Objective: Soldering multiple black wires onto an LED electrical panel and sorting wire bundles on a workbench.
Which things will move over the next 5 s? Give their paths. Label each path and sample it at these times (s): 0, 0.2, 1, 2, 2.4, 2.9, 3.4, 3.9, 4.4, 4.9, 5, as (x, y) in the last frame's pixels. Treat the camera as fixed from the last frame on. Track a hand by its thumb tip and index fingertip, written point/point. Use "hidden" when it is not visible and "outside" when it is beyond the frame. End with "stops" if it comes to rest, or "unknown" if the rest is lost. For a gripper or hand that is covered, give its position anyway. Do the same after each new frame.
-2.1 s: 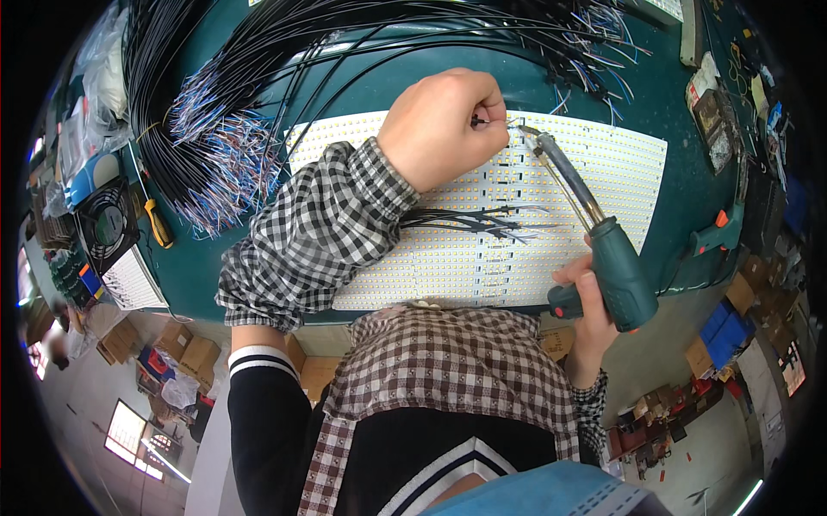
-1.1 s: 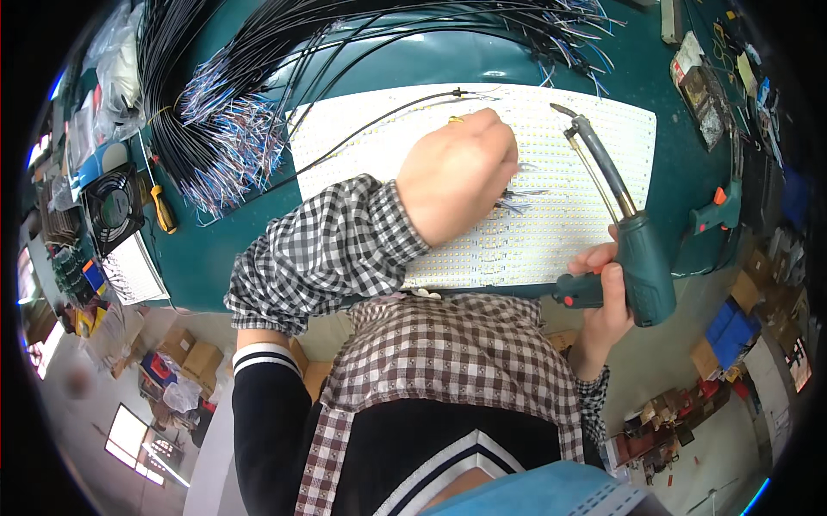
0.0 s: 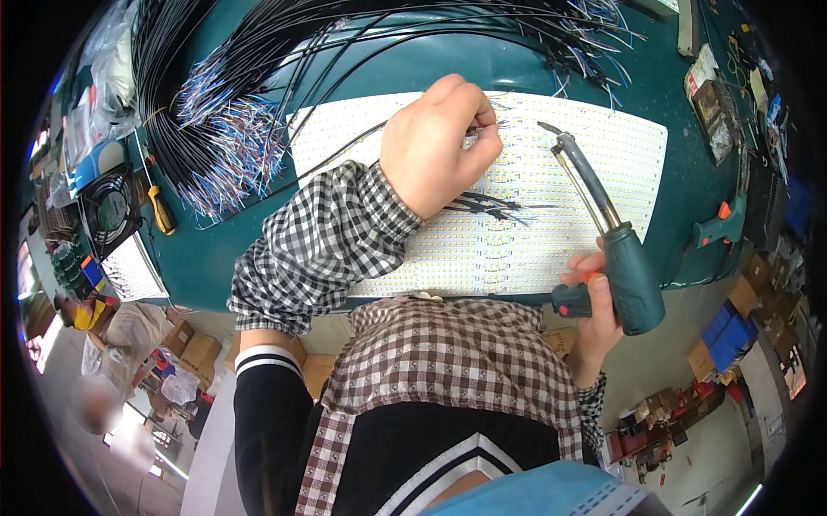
green soldering gun: (623, 252) (611, 251) (603, 244) (615, 246) (611, 246) (607, 244) (612, 247) (635, 256) (635, 259) stops
black wire with colored leads: (377, 163) (376, 163) (377, 163) (377, 156) (377, 157) (377, 155) (376, 155) (360, 174) stops
black wire with colored leads: hidden hidden hidden hidden hidden hidden hidden (499, 204) (459, 152) (394, 173) (373, 180)
left hand: (486, 127)/(479, 121) (487, 129)/(480, 123) (488, 131)/(481, 125) (491, 126)/(484, 120) (488, 127)/(484, 121) (490, 127)/(483, 121) (489, 127)/(482, 121) (497, 185)/(500, 169) (452, 159)/(454, 151) (513, 159)/(514, 146) (506, 166)/(505, 150)
right hand: (597, 275)/(599, 239) (578, 273)/(575, 264) (571, 267)/(571, 260) (587, 270)/(588, 246) (580, 268)/(578, 259) (576, 267)/(576, 257) (583, 271)/(587, 244) (607, 276)/(611, 239) (608, 282)/(613, 244) stops

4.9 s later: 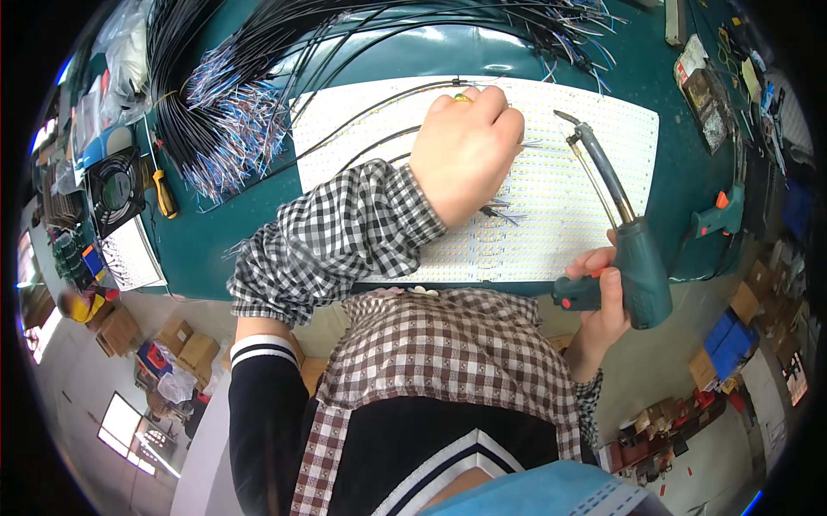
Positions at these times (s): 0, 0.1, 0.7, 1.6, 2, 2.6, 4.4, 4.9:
green soldering gun: (634, 245) (637, 250) (619, 249) (598, 244) (603, 247) (615, 244) (602, 246) (598, 243)
black wire with colored leads: (394, 159) (373, 164) (477, 126) (477, 132) (475, 132) (471, 132) (479, 130) (479, 130)
left hand: (511, 147)/(511, 133) (504, 152)/(502, 136) (483, 131)/(480, 119) (484, 131)/(477, 126) unknown
right hand: (610, 271)/(613, 236) (612, 272)/(613, 235) (595, 273)/(598, 237) (566, 269)/(567, 262) (569, 269)/(567, 264) (585, 266)/(590, 234) (573, 270)/(572, 256) (568, 267)/(567, 258)

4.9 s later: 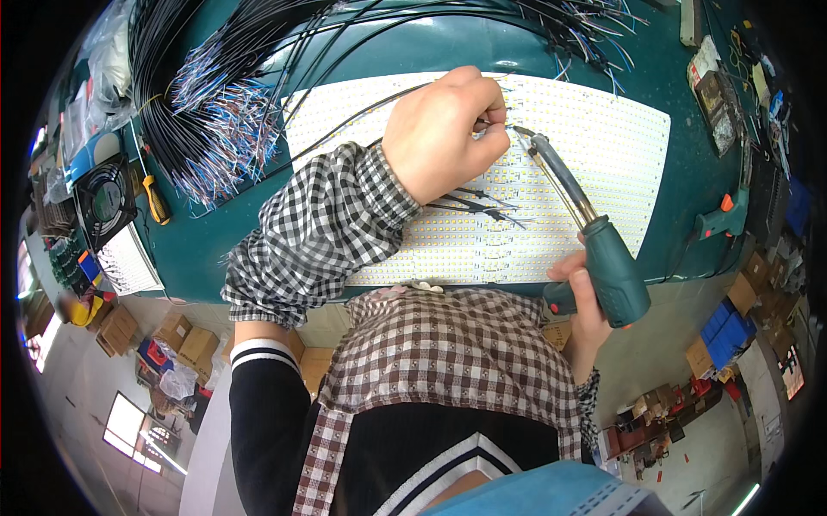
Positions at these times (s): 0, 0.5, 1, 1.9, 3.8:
green soldering gun: (602, 245) (612, 250) (629, 255) (622, 257) (603, 259)
black wire with colored leads: (482, 125) (482, 125) (356, 160) stops
black wire with colored leads: hidden hidden (352, 201) (464, 143) (471, 150)
left hand: (492, 128)/(489, 118) (492, 127)/(489, 118) (483, 196)/(490, 182) (482, 144)/(480, 138) (484, 146)/(481, 142)
right hand: (572, 269)/(571, 259) (580, 271)/(577, 265) (601, 277)/(604, 241) (596, 278)/(601, 240) (571, 280)/(571, 268)

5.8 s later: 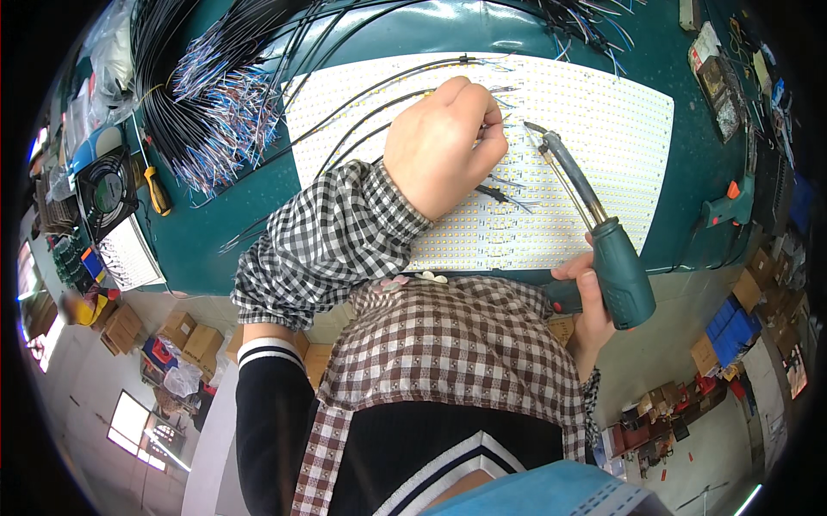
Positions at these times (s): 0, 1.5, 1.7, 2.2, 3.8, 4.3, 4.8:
green soldering gun: (611, 246) (611, 242) (610, 243) (621, 245) (619, 260) (597, 264) (592, 259)
black wire with colored leads: hidden hidden (385, 157) (382, 161) (351, 158) stops
right hand: (579, 269)/(582, 256) (580, 264)/(579, 254) (581, 263)/(578, 253) (594, 268)/(596, 232) (597, 279)/(601, 241) (572, 285)/(573, 252) (557, 279)/(558, 272)

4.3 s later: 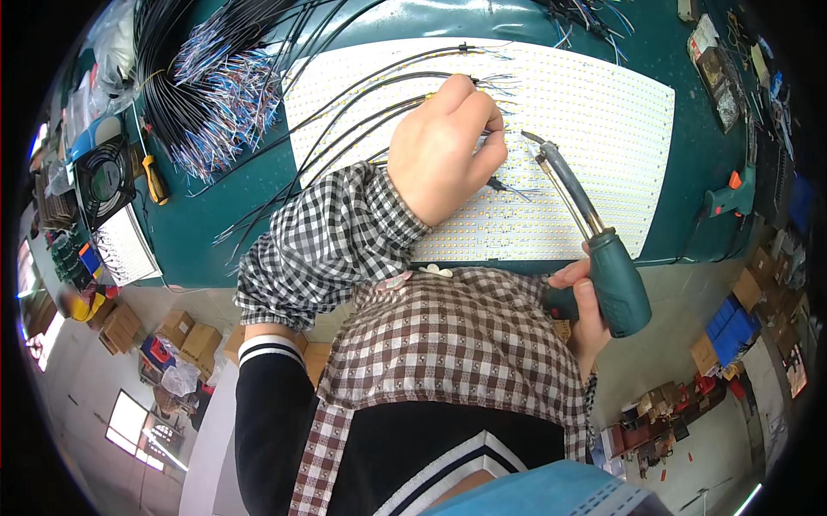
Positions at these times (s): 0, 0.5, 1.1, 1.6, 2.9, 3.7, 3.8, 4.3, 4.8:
green soldering gun: (606, 258) (601, 252) (605, 253) (615, 252) (604, 249) (622, 255) stops
black wire with colored leads: (376, 155) (377, 154) (378, 154) (492, 130) (488, 129) (357, 143) stops
left hand: (491, 133)/(491, 126) (493, 137)/(488, 130) (493, 132)/(490, 126) (497, 133)/(498, 123) (494, 128)/(492, 120) (494, 160)/(492, 147) (487, 173)/(486, 161) (477, 144)/(478, 137) (488, 141)/(485, 132)
right hand: (582, 279)/(581, 247) (566, 274)/(566, 267) (573, 273)/(576, 260) (589, 273)/(592, 237) (570, 271)/(570, 259) (592, 275)/(593, 247) (597, 274)/(601, 240) stops

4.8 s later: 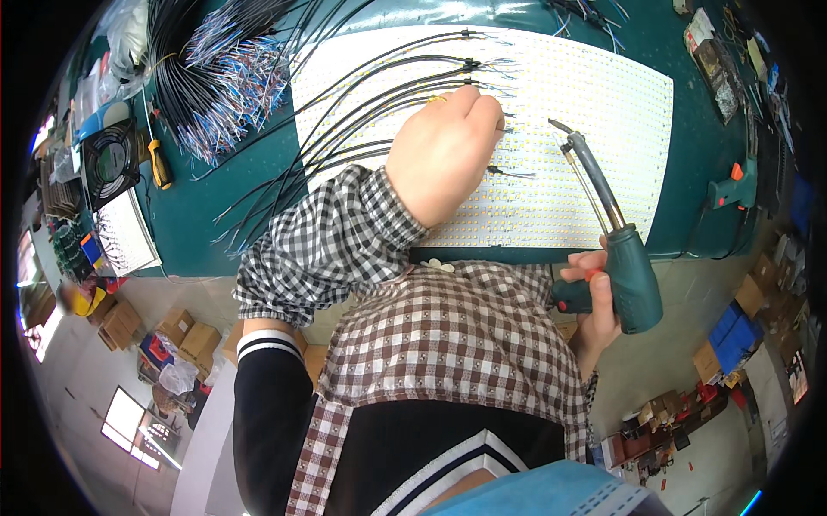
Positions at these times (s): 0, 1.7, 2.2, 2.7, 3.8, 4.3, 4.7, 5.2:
green soldering gun: (625, 253) (602, 252) (606, 254) (611, 252) (605, 254) (601, 253) (606, 254) (619, 257)
black wire with colored leads: (368, 144) (372, 142) (370, 143) (368, 146) (501, 129) (501, 129) (501, 127) (365, 139)
right hand: (601, 275)/(605, 237) (571, 274)/(569, 266) (572, 274)/(572, 263) (582, 271)/(588, 243) (573, 276)/(571, 266) (570, 274)/(570, 264) (574, 275)/(573, 266) (591, 275)/(591, 250)

